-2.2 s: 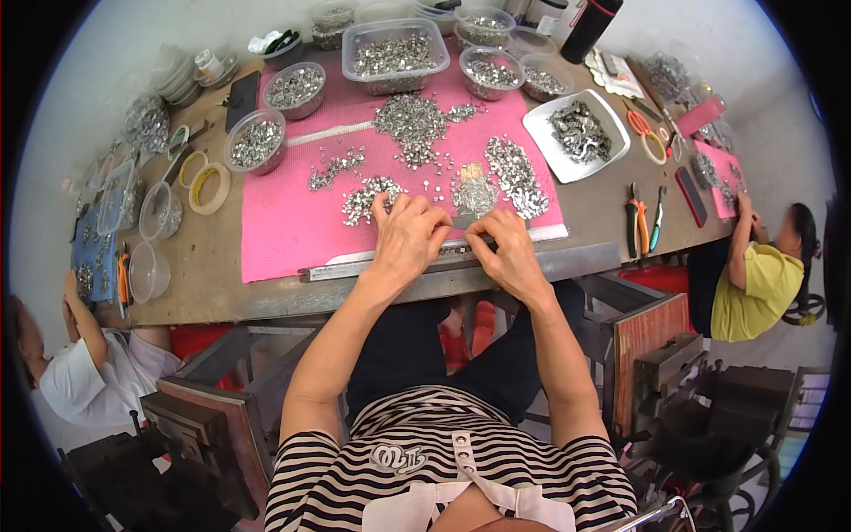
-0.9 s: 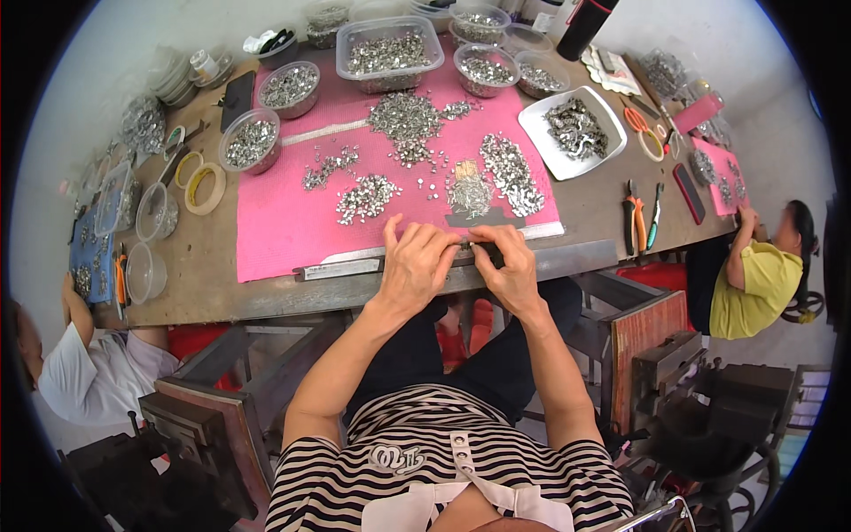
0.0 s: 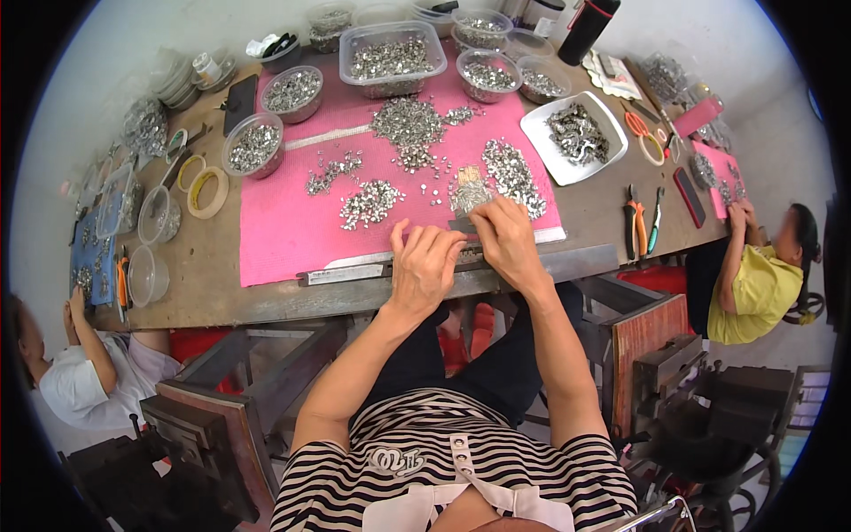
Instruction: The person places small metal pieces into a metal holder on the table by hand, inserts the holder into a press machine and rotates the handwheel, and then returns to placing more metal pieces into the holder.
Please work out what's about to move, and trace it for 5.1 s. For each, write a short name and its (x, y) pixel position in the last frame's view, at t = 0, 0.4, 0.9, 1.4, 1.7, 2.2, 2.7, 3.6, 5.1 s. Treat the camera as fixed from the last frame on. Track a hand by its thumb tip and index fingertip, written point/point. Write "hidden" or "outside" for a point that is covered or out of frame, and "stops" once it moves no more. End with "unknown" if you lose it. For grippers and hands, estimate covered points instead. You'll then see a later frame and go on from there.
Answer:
long hinged metal holder: (423, 265) (423, 265) (423, 265) (421, 263) (418, 263) (414, 264) (458, 260) (462, 264) (448, 262)
left hand: (462, 244)/(459, 237) (472, 254)/(468, 242) (467, 261)/(462, 248) (331, 286)/(317, 265) (330, 285)/(316, 264) (324, 293)/(312, 271) (478, 276)/(486, 248) (457, 275)/(462, 251) (431, 220)/(431, 216)
right hand: (475, 220)/(474, 217) (486, 246)/(486, 242) (456, 203)/(456, 200) (474, 252)/(476, 243) (480, 252)/(478, 243) (447, 249)/(452, 237) (514, 241)/(516, 230) (511, 234)/(511, 227) (482, 259)/(482, 257)

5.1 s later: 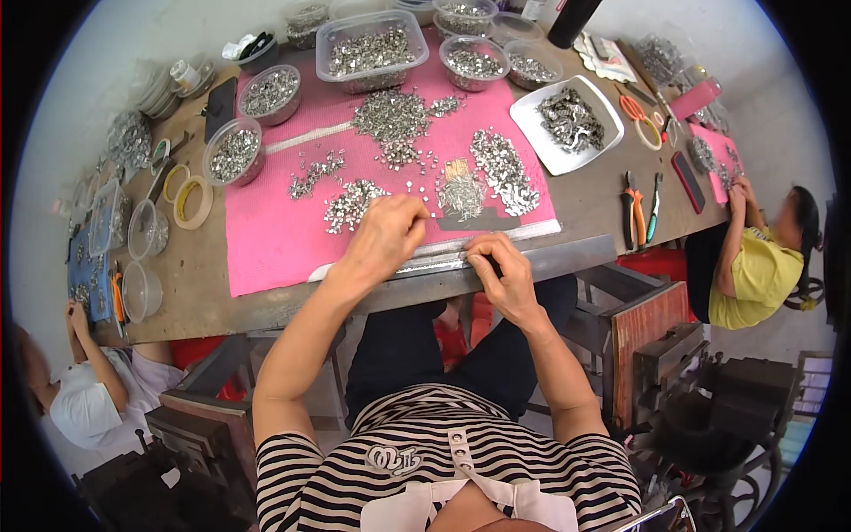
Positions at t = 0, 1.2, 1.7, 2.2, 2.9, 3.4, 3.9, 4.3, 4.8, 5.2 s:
left hand: (419, 217)/(418, 214) (409, 229)/(407, 225) (442, 255)/(444, 249) (449, 257)/(449, 250) (447, 277)/(450, 249) (435, 272)/(435, 248) (436, 272)/(435, 249) (434, 265)/(435, 244) (447, 211)/(447, 212) (447, 224)/(447, 217)
right hand: (473, 255)/(474, 253) (436, 218)/(441, 215) (468, 259)/(472, 253) (466, 257)/(469, 250) (432, 133)/(434, 132) (452, 185)/(457, 181) (458, 261)/(462, 255) (461, 269)/(458, 259) (486, 239)/(485, 230) (466, 225)/(472, 221)

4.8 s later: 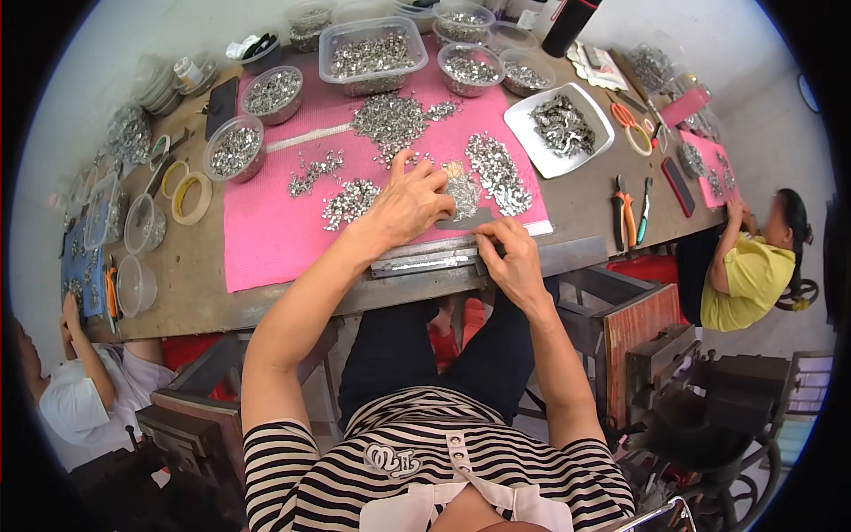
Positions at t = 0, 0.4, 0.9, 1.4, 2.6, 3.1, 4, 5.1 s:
left hand: (442, 212)/(442, 213) (442, 224)/(442, 217) (440, 258)/(438, 254) (445, 262)/(443, 258) (441, 255)/(439, 250) (438, 258)/(440, 254) (442, 268)/(444, 248) (446, 270)/(446, 243)
right hand: (480, 239)/(479, 230) (460, 226)/(466, 222) (467, 253)/(472, 250) (464, 254)/(469, 250) (471, 224)/(469, 218) (471, 225)/(469, 220) (463, 242)/(467, 240) (463, 263)/(462, 257)

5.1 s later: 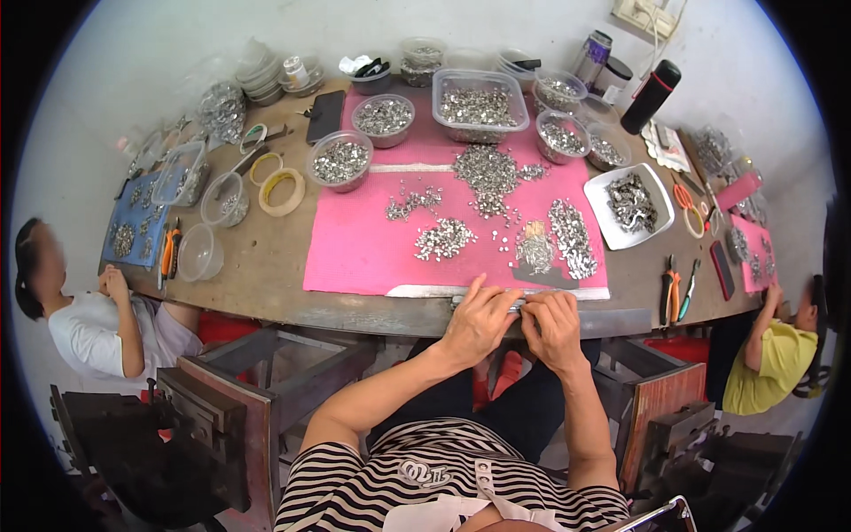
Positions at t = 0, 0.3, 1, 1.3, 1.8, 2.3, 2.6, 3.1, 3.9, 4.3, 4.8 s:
pinch of small metal pieces: hidden hidden (422, 201) (455, 214) (484, 259) (475, 261) stops
left hand: (511, 315)/(518, 290) (503, 303)/(509, 280) (405, 207)/(407, 200) (394, 200)/(396, 195) (476, 261)/(485, 254) (461, 272)/(460, 265) (463, 270)/(461, 266) (448, 271)/(451, 266) (454, 266)/(450, 262) (454, 266)/(452, 262) (450, 273)/(452, 269)
right hand: (528, 312)/(529, 306) (529, 310)/(529, 301) (433, 200)/(436, 192) (460, 214)/(462, 211) (495, 270)/(496, 263) (499, 275)/(503, 271) (491, 300)/(495, 296) (487, 304)/(489, 298) stops

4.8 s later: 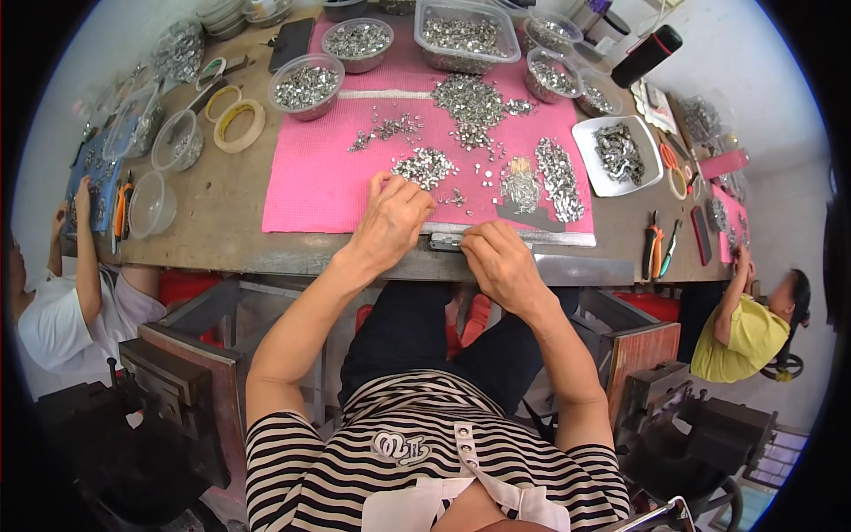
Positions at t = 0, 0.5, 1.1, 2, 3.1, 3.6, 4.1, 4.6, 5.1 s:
left hand: (426, 210)/(429, 206) (423, 210)/(424, 209) (449, 240)/(449, 234) (435, 216)/(436, 206) (467, 241)/(464, 235) (469, 247)/(468, 240) (441, 202)/(442, 195) (441, 198)/(441, 193) (436, 199)/(433, 194)
right hand: (469, 251)/(469, 243) (468, 249)/(469, 243) (469, 213)/(478, 209) (472, 244)/(475, 238) (468, 209)/(472, 203) (472, 212)/(476, 207) (473, 207)/(478, 202) (487, 242)/(490, 240) (488, 246)/(491, 241)

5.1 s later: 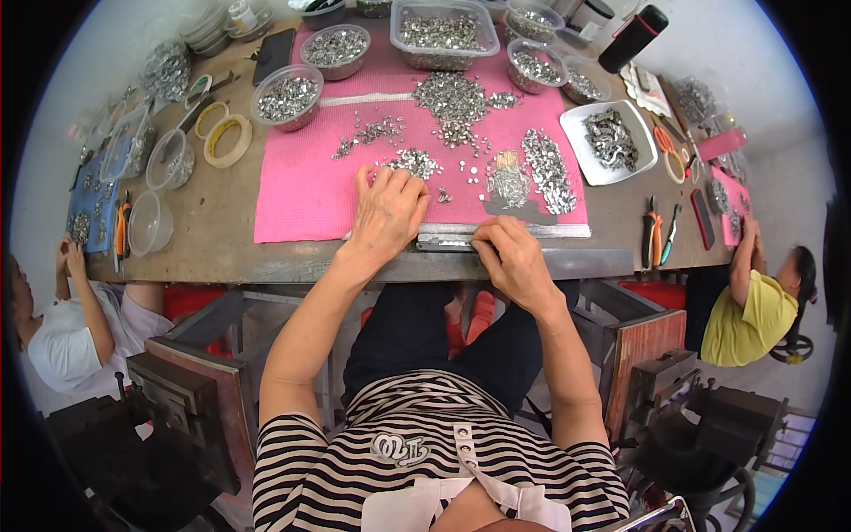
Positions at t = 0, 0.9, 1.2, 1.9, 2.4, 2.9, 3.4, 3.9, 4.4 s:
left hand: (424, 200)/(421, 195) (455, 236)/(455, 232) (460, 244)/(461, 238) (439, 200)/(440, 191) (435, 203)/(432, 198) (413, 214)/(413, 208) stops
right hand: (478, 244)/(481, 239) (470, 207)/(479, 204) (475, 213)/(481, 207) (481, 243)/(483, 239) (467, 215)/(467, 209) (450, 201)/(455, 196) (481, 43)/(486, 32) (467, 180)/(464, 173) (452, 203)/(455, 196)

